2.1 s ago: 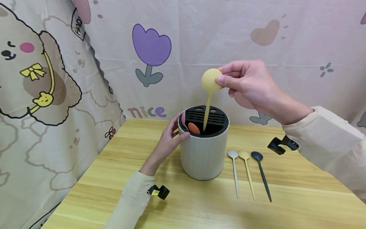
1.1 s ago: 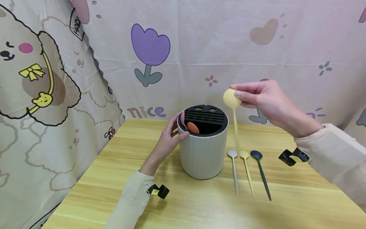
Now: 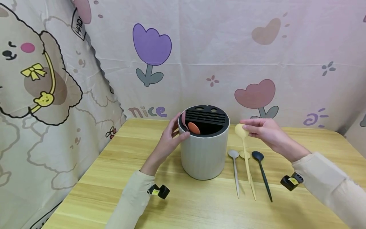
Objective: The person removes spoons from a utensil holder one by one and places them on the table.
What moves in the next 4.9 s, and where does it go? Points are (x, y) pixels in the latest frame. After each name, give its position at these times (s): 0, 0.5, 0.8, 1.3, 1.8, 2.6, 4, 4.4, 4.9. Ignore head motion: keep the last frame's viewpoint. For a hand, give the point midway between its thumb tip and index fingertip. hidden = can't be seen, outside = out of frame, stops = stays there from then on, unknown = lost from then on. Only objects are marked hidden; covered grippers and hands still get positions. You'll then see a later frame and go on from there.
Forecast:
yellow plastic spoon: (245, 149) (252, 159) (255, 162) (269, 166) (277, 170) (276, 170) (285, 197) stops
right hand: (239, 125) (242, 140) (247, 144) (260, 146) (269, 150) (269, 154) (268, 141) (252, 130) (228, 120)

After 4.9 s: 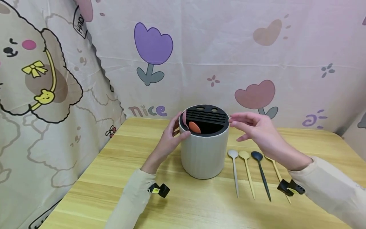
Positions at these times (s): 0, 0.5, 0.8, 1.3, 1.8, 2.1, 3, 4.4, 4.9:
orange plastic spoon: (194, 128) (194, 128) (194, 128) (194, 127) (202, 124) (207, 120) (215, 112) (238, 95) (241, 125)
right hand: (228, 120) (201, 121) (194, 122) (190, 128) (200, 122) (206, 117) (216, 99) (246, 76) (237, 105)

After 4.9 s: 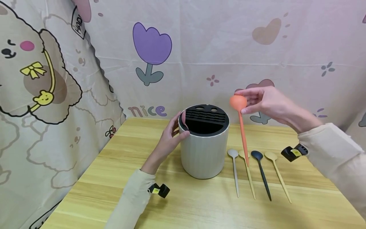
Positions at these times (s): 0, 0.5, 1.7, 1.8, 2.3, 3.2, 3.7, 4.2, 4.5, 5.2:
orange plastic spoon: (241, 122) (246, 131) (286, 155) (288, 158) (295, 165) (294, 169) (294, 168) (309, 190) stops
right hand: (237, 102) (238, 117) (275, 140) (278, 142) (286, 150) (285, 157) (284, 156) (283, 129) (262, 125) (208, 111)

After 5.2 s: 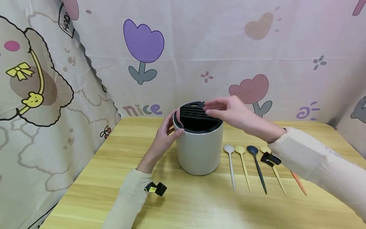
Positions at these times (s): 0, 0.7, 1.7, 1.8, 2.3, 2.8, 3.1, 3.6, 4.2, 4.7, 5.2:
pink plastic spoon: (178, 115) (180, 115) (184, 114) (184, 113) (193, 104) (208, 90) (219, 86) (227, 106) (240, 131) (250, 146) hidden
right hand: (202, 108) (174, 110) (182, 113) (183, 112) (194, 94) (213, 73) (224, 65) (227, 85) (233, 117) (244, 128) unknown

